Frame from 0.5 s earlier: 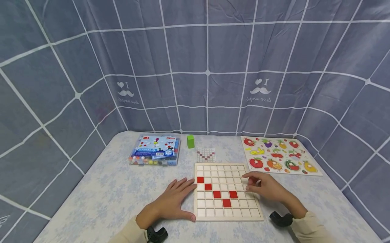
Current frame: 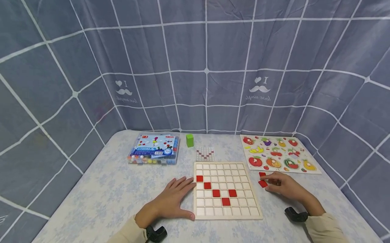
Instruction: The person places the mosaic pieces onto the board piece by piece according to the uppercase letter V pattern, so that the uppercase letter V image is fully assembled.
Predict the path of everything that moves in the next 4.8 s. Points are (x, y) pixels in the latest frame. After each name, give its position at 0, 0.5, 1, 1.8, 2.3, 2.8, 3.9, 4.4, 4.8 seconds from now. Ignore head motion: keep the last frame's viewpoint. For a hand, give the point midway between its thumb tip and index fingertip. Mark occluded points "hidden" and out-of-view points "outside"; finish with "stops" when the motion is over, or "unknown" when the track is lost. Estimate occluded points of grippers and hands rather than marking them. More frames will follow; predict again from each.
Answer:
red square mosaic tile: (263, 184) (263, 184) (263, 184) (251, 180) (238, 184) stops
right hand: (261, 184) (261, 185) (262, 185) (250, 182) (236, 185) stops

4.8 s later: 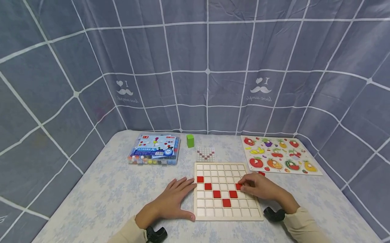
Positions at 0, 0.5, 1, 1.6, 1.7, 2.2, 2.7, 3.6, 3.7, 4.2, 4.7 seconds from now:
red square mosaic tile: (262, 174) (262, 174) (261, 175) (262, 177) (262, 177) (262, 177) (256, 176) (244, 178) stops
right hand: (238, 187) (258, 175) (262, 178) (262, 179) (261, 179) (261, 179) (255, 178) (244, 180) stops

